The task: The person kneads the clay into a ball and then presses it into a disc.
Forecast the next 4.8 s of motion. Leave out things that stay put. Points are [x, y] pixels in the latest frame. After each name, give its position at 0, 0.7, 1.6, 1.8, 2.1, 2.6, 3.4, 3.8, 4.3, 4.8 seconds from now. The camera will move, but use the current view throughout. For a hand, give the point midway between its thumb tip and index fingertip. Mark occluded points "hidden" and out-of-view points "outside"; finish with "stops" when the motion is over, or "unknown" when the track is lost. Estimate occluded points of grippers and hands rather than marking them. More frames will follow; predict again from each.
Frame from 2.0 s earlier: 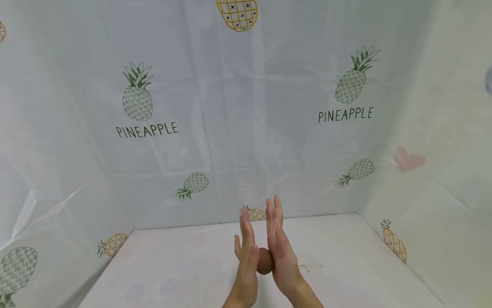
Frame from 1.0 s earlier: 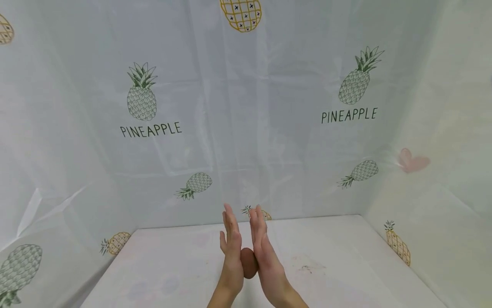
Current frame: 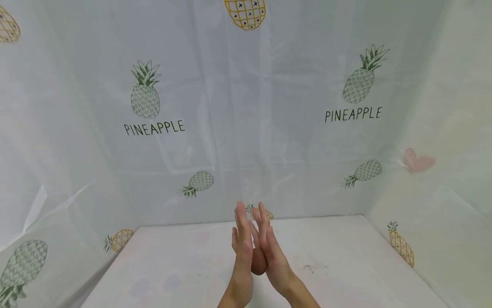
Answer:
brown clay ball: [259, 261] [261, 259] [251, 263] [245, 262] [253, 260] [271, 258] [249, 255] [270, 260] [246, 264] [263, 264]
left hand: [243, 225] [246, 224] [234, 220] [225, 217] [235, 221] [255, 228] [232, 216] [251, 227] [228, 220] [245, 227]
right hand: [267, 217] [276, 213] [259, 219] [256, 221] [269, 216] [287, 208] [263, 216] [284, 212] [257, 223] [273, 218]

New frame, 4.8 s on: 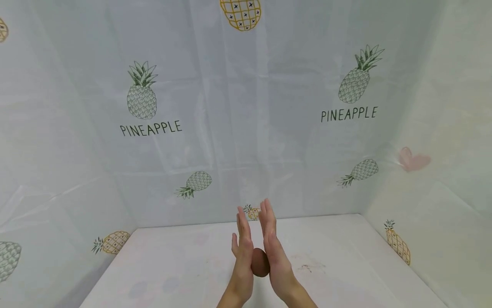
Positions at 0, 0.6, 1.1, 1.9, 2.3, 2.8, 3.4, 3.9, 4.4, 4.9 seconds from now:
brown clay ball: [261, 263] [256, 265] [254, 261] [251, 263] [246, 261] [270, 260] [249, 263] [252, 260] [267, 258] [246, 260]
left hand: [243, 226] [241, 227] [236, 221] [236, 221] [225, 217] [257, 230] [234, 221] [234, 221] [253, 229] [227, 218]
right hand: [271, 217] [263, 217] [266, 216] [258, 217] [257, 219] [289, 208] [256, 219] [263, 218] [279, 210] [254, 219]

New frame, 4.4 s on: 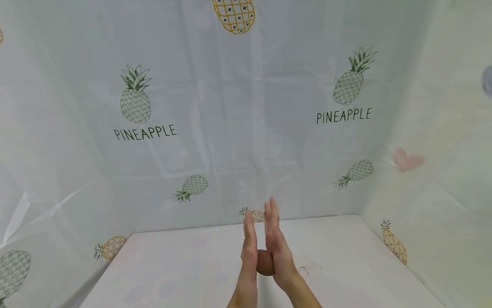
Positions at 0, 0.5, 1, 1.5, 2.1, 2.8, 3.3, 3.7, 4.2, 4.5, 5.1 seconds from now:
brown clay ball: [264, 263] [243, 266] [260, 262] [263, 264] [241, 264] [268, 263] [241, 267] [255, 264] [243, 266] [239, 266] [265, 263]
left hand: [250, 233] [224, 223] [244, 230] [249, 232] [220, 222] [252, 234] [220, 222] [237, 228] [224, 223] [217, 220] [249, 232]
right hand: [276, 213] [251, 223] [275, 213] [268, 214] [254, 223] [280, 211] [248, 227] [268, 219] [251, 224] [248, 228] [276, 213]

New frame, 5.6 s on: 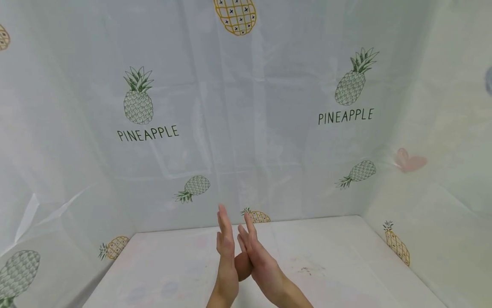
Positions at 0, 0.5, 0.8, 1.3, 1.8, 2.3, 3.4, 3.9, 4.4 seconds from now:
brown clay ball: [243, 266] [243, 261] [262, 261] [269, 261] [252, 263] [246, 263] [244, 265] [261, 261] [255, 264]
left hand: [225, 223] [224, 223] [247, 232] [246, 234] [223, 228] [225, 225] [225, 224] [244, 231] [239, 231]
right hand: [250, 225] [257, 221] [277, 213] [278, 211] [257, 224] [259, 226] [254, 225] [275, 216] [259, 221]

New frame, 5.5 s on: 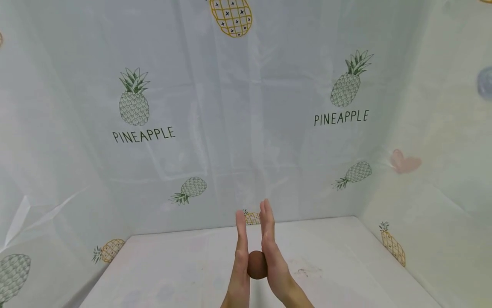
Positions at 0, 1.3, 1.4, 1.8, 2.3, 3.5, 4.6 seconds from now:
brown clay ball: [257, 264] [260, 266] [255, 266] [244, 267] [264, 265] stops
left hand: [241, 236] [245, 238] [241, 237] [226, 229] [250, 238] stops
right hand: [269, 219] [274, 216] [267, 218] [256, 227] [276, 216] stops

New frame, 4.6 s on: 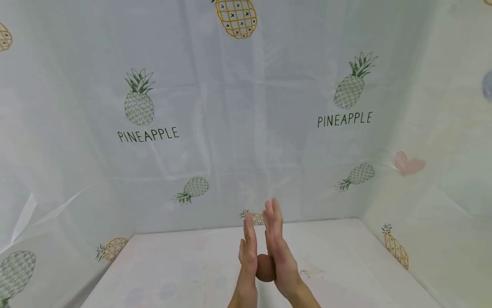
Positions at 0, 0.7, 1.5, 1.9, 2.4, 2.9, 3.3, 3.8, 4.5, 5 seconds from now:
brown clay ball: [265, 268] [246, 269] [241, 270] [255, 266] [251, 268] [262, 266] [249, 269] [263, 268] [248, 267] [267, 268]
left hand: [250, 237] [228, 228] [222, 226] [237, 231] [234, 230] [245, 234] [234, 230] [247, 236] [230, 228] [252, 240]
right hand: [276, 218] [259, 226] [250, 228] [273, 220] [263, 222] [280, 215] [261, 223] [279, 217] [263, 223] [280, 215]

